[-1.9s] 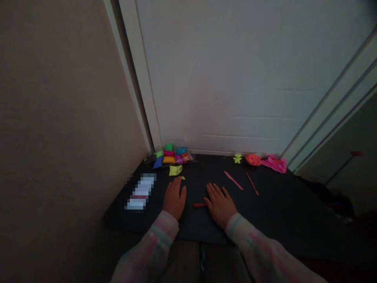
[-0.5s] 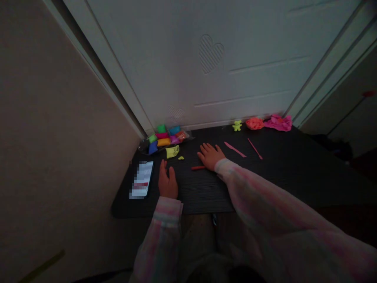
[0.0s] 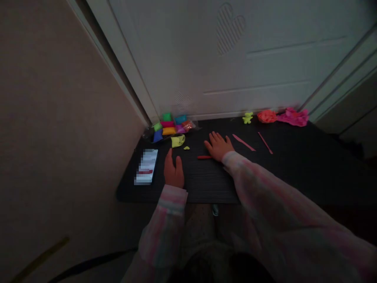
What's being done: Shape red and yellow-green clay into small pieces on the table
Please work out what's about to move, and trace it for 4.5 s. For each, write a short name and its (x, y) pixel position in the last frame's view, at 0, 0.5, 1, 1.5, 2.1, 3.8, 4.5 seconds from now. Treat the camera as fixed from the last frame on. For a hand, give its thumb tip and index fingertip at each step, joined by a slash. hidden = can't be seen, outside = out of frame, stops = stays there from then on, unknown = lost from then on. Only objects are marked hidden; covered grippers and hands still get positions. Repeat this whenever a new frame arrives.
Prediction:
red clay strip: (210, 157) (209, 157) (209, 158) (208, 159) (209, 157) (214, 165) (212, 163)

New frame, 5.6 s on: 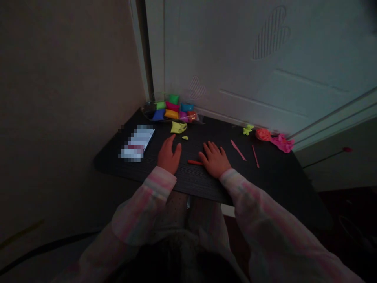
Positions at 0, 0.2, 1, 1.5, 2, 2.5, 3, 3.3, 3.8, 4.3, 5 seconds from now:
red clay strip: (202, 164) (203, 160) (209, 157) (209, 157) (213, 156) (213, 156) (212, 157) (209, 171) (212, 167) (212, 158) (212, 159)
left hand: (180, 145)/(177, 135) (180, 145)/(176, 135) (179, 145)/(175, 135) (187, 151)/(188, 142) (215, 144)/(213, 136) (215, 146)/(210, 135) (216, 147)/(211, 135) (212, 161)/(209, 147) (215, 159)/(208, 146) (217, 146)/(209, 137) (216, 147)/(208, 138)
right hand: (200, 152)/(204, 143) (200, 149)/(204, 141) (221, 127)/(214, 129) (266, 144)/(256, 138) (221, 151)/(218, 146) (234, 148)/(230, 143) (233, 148)/(229, 144) (231, 150)/(227, 144) stops

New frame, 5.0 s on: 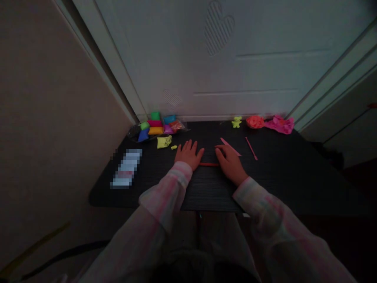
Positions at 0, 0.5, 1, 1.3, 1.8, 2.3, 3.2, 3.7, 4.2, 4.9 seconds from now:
red clay strip: (204, 164) (203, 169) (188, 171) (191, 165) (189, 166) (190, 166) (194, 170) (194, 169) (194, 167) (201, 165)
left hand: (203, 152)/(196, 144) (201, 159)/(194, 149) (221, 157)/(213, 146) (223, 151)/(214, 142) (223, 152)/(214, 143) (224, 153)/(215, 144) (229, 163)/(220, 151) (229, 161)/(221, 150) (230, 161)/(222, 150) (231, 156)/(229, 144)
right hand: (217, 150)/(213, 148) (218, 150)/(214, 148) (228, 145)/(223, 142) (227, 145)/(223, 142) (228, 145)/(223, 142) (228, 145)/(223, 142) (226, 146)/(223, 144) (228, 145)/(224, 143) (231, 143)/(226, 142) (237, 142)/(232, 140)

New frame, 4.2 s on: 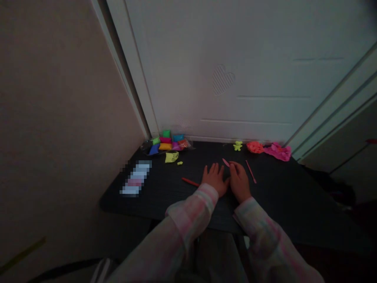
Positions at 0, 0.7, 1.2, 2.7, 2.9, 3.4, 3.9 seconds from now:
red clay strip: (198, 185) (204, 183) (195, 182) (207, 185) (205, 186) (205, 185) (204, 182)
left hand: (232, 182)/(225, 170) (233, 177)/(232, 166) (223, 163)/(223, 155) (211, 166)/(204, 157) (202, 157)/(200, 153) (204, 167)/(202, 157) (181, 158)/(183, 155)
right hand: (233, 165)/(229, 163) (238, 164)/(234, 162) (241, 164)/(234, 162) (237, 164)/(230, 164) (238, 165)/(230, 164) (234, 165)/(227, 164) (220, 172)/(217, 173)

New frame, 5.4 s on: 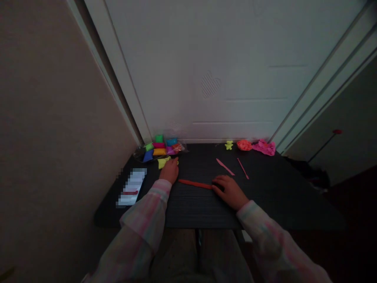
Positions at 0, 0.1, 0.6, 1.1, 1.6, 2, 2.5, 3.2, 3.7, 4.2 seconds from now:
red clay strip: (199, 185) (200, 185) (198, 186) (201, 190) (199, 190) (200, 191) (198, 192) (194, 193) stops
left hand: (177, 165)/(179, 159) (177, 167)/(180, 160) (181, 185)/(182, 183) (175, 189)/(181, 186) (177, 187)/(181, 184) (176, 186)/(180, 184) (208, 208)/(209, 210) outside (180, 185)/(183, 193) (167, 177)/(170, 183)
right hand: (213, 186)/(210, 182) (214, 189)/(211, 185) (217, 189)/(213, 188) (218, 176)/(214, 173) (204, 173)/(204, 171) (202, 172)/(203, 169) (208, 164)/(206, 164) (196, 170)/(196, 169) (194, 173)/(195, 170) (197, 163)/(196, 164)

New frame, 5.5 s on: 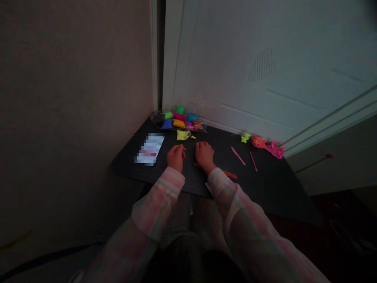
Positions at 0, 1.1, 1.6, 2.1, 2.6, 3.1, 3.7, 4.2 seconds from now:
red clay strip: (223, 172) (220, 170) (202, 166) (207, 167) (208, 167) (215, 169) stops
right hand: (196, 144)/(196, 145) (191, 145)/(196, 145) (202, 145)/(202, 147) (207, 143)/(205, 145) (209, 150)/(211, 150) (229, 145)/(222, 147) (225, 152)/(223, 153) (232, 154)/(228, 156)

